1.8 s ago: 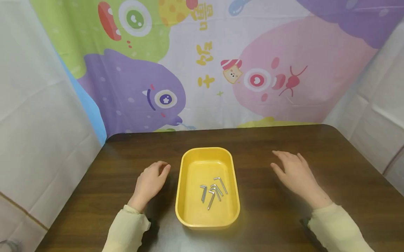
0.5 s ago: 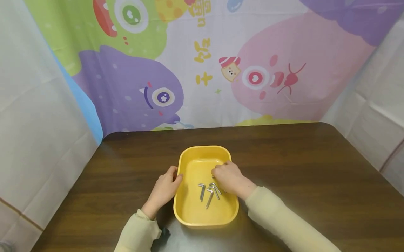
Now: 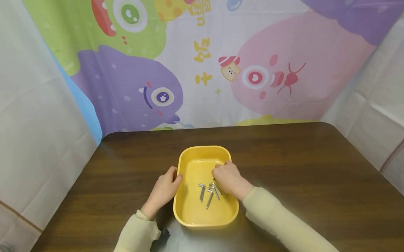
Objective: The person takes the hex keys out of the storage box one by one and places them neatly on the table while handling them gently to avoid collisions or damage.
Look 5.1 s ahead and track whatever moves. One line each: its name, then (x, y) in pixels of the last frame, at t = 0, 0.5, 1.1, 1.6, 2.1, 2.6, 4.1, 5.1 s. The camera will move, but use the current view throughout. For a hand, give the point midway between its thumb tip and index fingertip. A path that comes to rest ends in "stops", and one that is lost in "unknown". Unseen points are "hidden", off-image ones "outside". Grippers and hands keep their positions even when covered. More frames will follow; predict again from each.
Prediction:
long silver hex key: (223, 189) (226, 193) (225, 193) (222, 187) (227, 175) (240, 169) (252, 186) (252, 188)
right hand: (216, 175) (218, 175) (215, 179) (218, 176) (222, 166) (233, 155) (244, 171) (245, 175)

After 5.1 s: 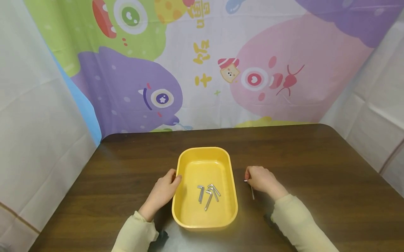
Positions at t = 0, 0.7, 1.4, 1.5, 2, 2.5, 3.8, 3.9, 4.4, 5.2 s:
right hand: (244, 177) (244, 177) (241, 171) (239, 169) (223, 168) (210, 181) (210, 183) stops

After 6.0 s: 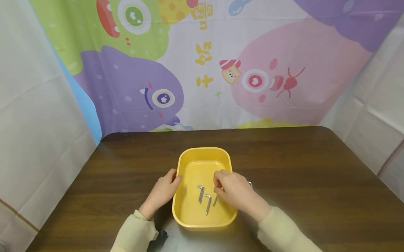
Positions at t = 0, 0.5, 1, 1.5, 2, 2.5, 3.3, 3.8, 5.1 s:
short silver hex key: hidden (225, 181) (243, 175) (257, 175) (260, 185) (261, 188) stops
right hand: (214, 184) (221, 172) (236, 163) (248, 163) (252, 172) (253, 176) (254, 179) (253, 178) (212, 177)

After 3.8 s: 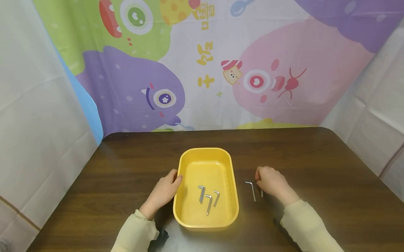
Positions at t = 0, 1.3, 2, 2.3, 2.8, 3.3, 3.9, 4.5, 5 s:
small silver hex key: (217, 198) (217, 198) hidden hidden hidden hidden hidden (216, 199) (221, 190)
right hand: (254, 178) (213, 177) (209, 189) (211, 190) (215, 187) (215, 188) (212, 186) (214, 186) (219, 180)

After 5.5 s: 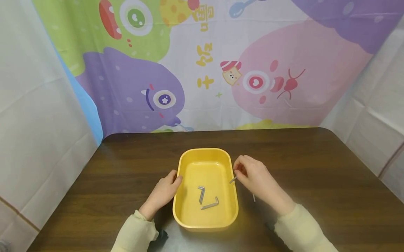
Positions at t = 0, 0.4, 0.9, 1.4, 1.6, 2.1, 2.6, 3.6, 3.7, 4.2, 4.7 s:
small silver hex key: (234, 178) (245, 173) (254, 171) (265, 174) (268, 176) (269, 182) (269, 186) stops
right hand: (233, 169) (243, 164) (252, 163) (259, 165) (260, 166) (262, 172) (261, 176) (260, 178) (260, 178) (259, 176) (248, 171)

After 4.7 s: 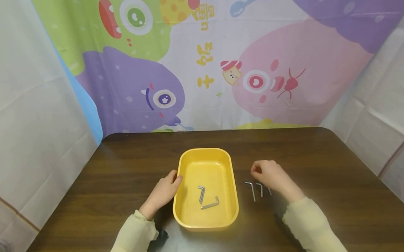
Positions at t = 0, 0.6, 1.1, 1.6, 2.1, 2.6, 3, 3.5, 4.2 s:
thick silver hex key: (211, 204) (211, 204) (211, 204) (211, 204) (211, 204) (209, 206) (208, 206) (215, 213) (218, 215)
right hand: (249, 171) (236, 174) (228, 177) (219, 182) (214, 192) (214, 194) (214, 195) (216, 194) (215, 191)

